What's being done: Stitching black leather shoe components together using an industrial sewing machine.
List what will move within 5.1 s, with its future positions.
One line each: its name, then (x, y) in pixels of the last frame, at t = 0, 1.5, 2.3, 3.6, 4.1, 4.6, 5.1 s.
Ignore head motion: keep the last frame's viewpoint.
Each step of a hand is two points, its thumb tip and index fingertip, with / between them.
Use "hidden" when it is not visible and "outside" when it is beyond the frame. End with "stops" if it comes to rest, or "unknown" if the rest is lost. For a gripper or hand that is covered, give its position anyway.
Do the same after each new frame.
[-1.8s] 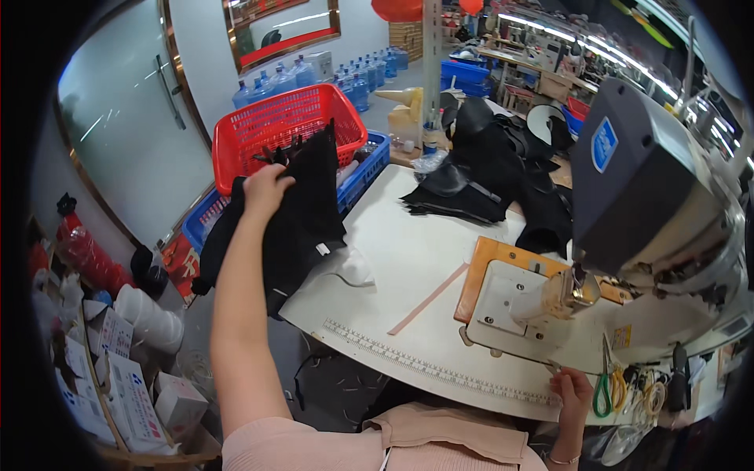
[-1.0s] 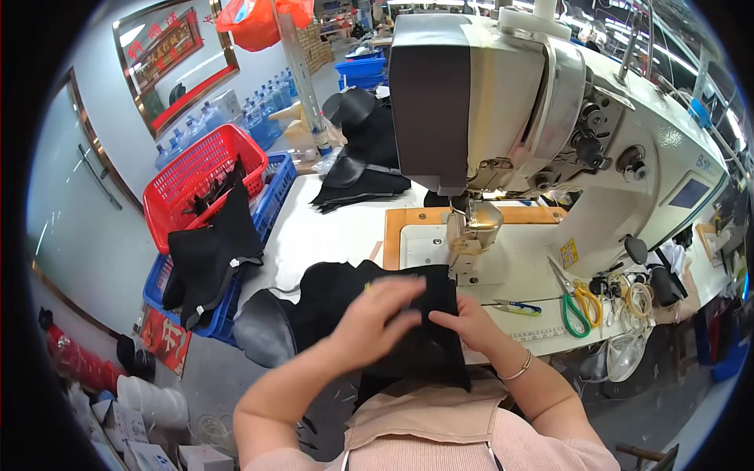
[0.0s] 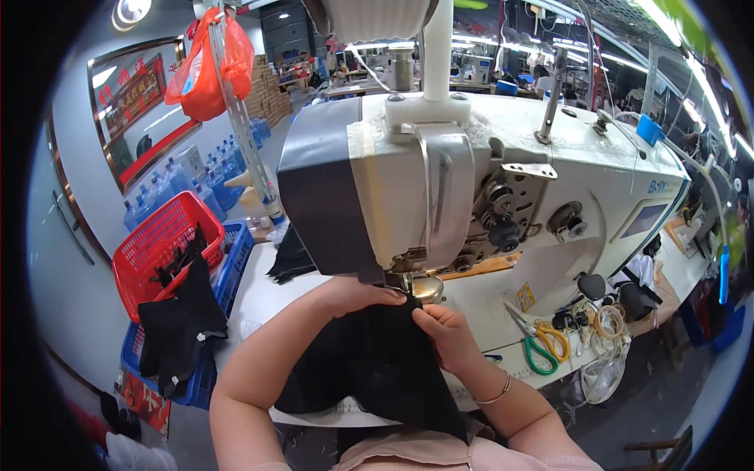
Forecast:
black leather shoe upper: (368, 359) (370, 359) (368, 349) (352, 351) (356, 347) (351, 331) (343, 315)
left hand: (405, 300)/(405, 281) (409, 305)/(413, 279) (405, 299)/(412, 254) (413, 390)/(427, 377) (413, 379)/(426, 366) (397, 357)/(415, 344) (387, 338)/(409, 331)
right hand: (416, 315)/(404, 315) (420, 317)/(410, 313) (416, 316)/(409, 314) (445, 303)/(428, 288) stops

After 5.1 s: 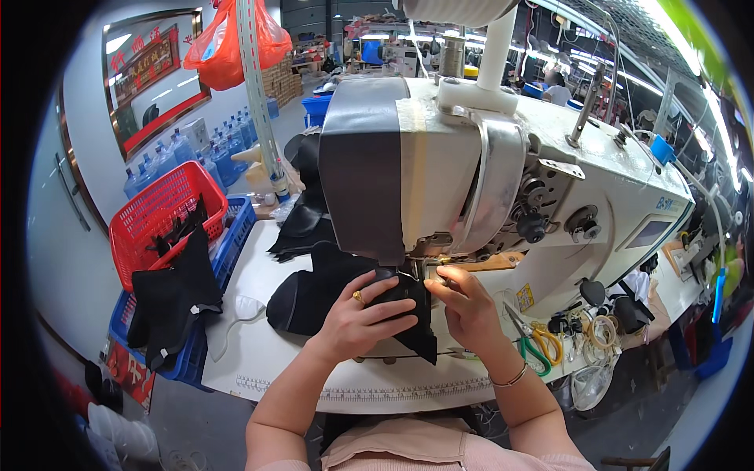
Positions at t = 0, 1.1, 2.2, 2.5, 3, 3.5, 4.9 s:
black leather shoe upper: (348, 297) (341, 281) (332, 279) (341, 260) (285, 362) (293, 364) (334, 374)
left hand: (389, 324)/(413, 319) (392, 298)/(413, 296) (351, 293)/(371, 292) (313, 255)/(320, 253) (263, 385)/(278, 352) (267, 406)/(281, 371) (354, 320)/(353, 279)
right hand: (455, 297)/(434, 283) (457, 300)/(434, 282) (449, 299)/(439, 284) (451, 315)/(443, 298) (358, 339)/(345, 344) (344, 371)/(332, 375) (361, 346)/(350, 337)

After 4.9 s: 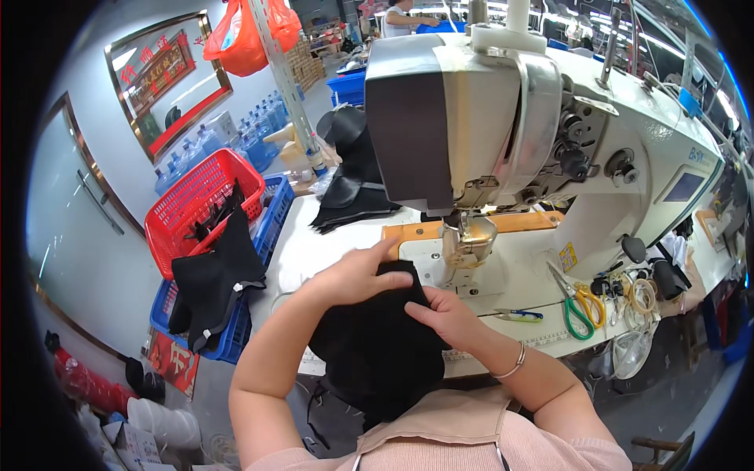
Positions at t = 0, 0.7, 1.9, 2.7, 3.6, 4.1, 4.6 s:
black leather shoe upper: (379, 341) (411, 317) (412, 311) (411, 313) (418, 310) (409, 304) (409, 294)
left hand: (398, 285)/(395, 245) (443, 223)/(445, 200) (432, 194)/(437, 169) (450, 190)/(449, 157) (419, 379)/(427, 356) (433, 356)/(417, 342) (437, 351)/(453, 339)
right hand: (407, 310)/(395, 303) (453, 267)/(440, 269) (451, 268)/(441, 263) (462, 264)/(449, 264) (460, 338)/(454, 354) (455, 338)/(456, 360) (469, 340)/(468, 367)

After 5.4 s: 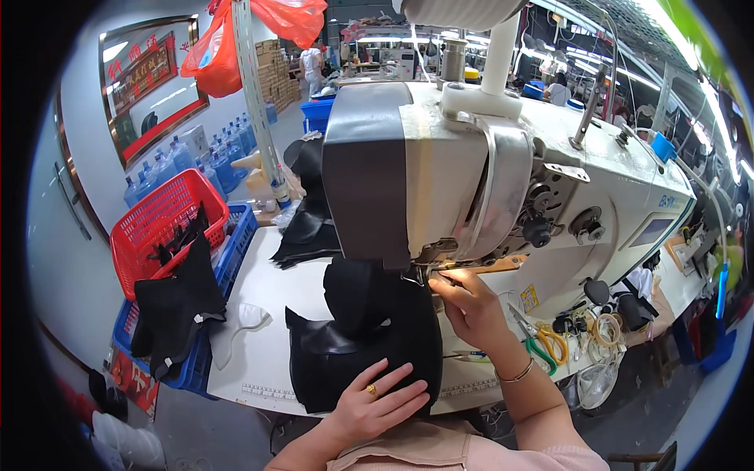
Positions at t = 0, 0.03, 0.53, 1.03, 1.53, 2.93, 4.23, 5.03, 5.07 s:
black leather shoe upper: (375, 336) (375, 336) (371, 333) (370, 322) (362, 310) (337, 305) (326, 268) (341, 219) (338, 221)
left hand: (407, 405)/(423, 394) (407, 405)/(423, 394) (403, 393)/(421, 381) (399, 372)/(417, 358) (392, 347)/(414, 336) (402, 310)/(416, 300) (345, 223)/(345, 223) (389, 229)/(397, 217) (386, 229)/(394, 218)
right hand: (450, 295)/(437, 282) (450, 295)/(437, 282) (449, 296)/(435, 281) (449, 301)/(434, 284) (449, 302)/(433, 283) (457, 302)/(437, 287) (470, 363)/(460, 352) (486, 364)/(486, 357) (493, 353)/(492, 347)

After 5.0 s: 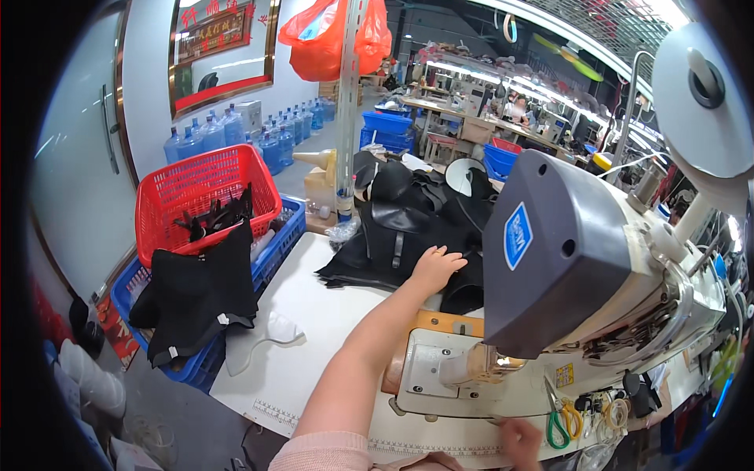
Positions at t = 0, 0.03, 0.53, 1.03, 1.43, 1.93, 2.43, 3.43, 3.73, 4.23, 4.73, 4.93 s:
black leather shoe upper: (406, 247) (403, 249) (417, 242) (430, 245) (440, 196) (391, 239) (398, 234) (397, 245) stops
black leather shoe upper: (200, 292) (200, 292) (200, 292) (200, 292) (200, 292) (200, 292) (200, 292) (207, 293) (212, 293) (271, 267) (373, 414) (375, 422)
left hand: (448, 270)/(460, 260) (446, 270)/(458, 260) (388, 226)/(384, 228) (415, 239)/(408, 249) (412, 207)/(393, 195) (341, 284)/(341, 277) (367, 270)/(359, 261) (189, 258)/(185, 253) (201, 271)/(191, 252) (217, 302)/(209, 304) (390, 388)/(388, 352) (421, 389)/(430, 369)
right hand: (506, 425)/(507, 418) (515, 416)/(516, 410) (470, 264)/(447, 290) (489, 244)/(482, 243) (500, 195)/(502, 181) (456, 219)/(441, 227) (460, 216)/(465, 217) (539, 403)/(534, 396) (507, 418)/(507, 413) (462, 420)/(455, 410) (436, 429)/(429, 410) (434, 445)/(425, 426)

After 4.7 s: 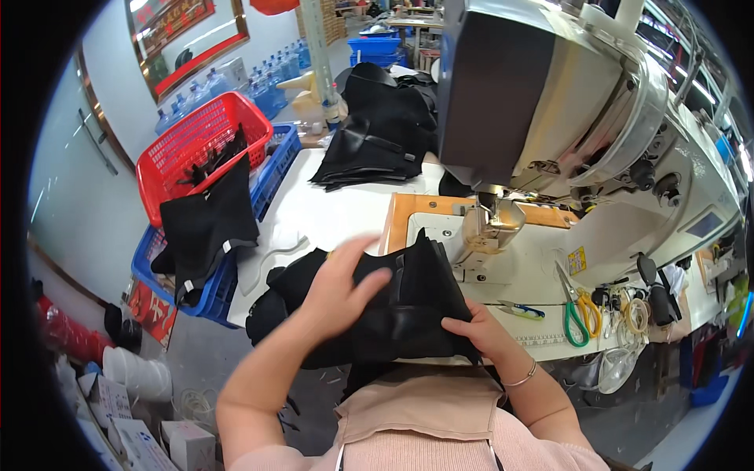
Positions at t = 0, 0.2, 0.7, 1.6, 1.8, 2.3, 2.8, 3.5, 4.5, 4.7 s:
black leather shoe upper: (371, 306) (377, 319) (421, 317) (430, 303) (428, 305) (429, 314) (413, 316) (390, 309) (416, 309) (417, 308)
left hand: (384, 276)/(377, 239) (419, 278)/(428, 258) (457, 263)/(452, 261) (467, 255)/(452, 251) (469, 250)/(465, 233) (467, 266)/(474, 243) (450, 282)/(466, 270) (431, 309)/(442, 310) (454, 261)/(447, 256) (456, 265)/(448, 253)
right hand: (443, 322)/(435, 303) (443, 341)/(432, 321) (464, 289)/(458, 276) (472, 276)/(466, 257) (476, 274)/(470, 258) (473, 275)/(468, 256) (467, 286)/(483, 274) (462, 330)/(461, 320) (461, 279)/(463, 262) (473, 266)/(467, 262)

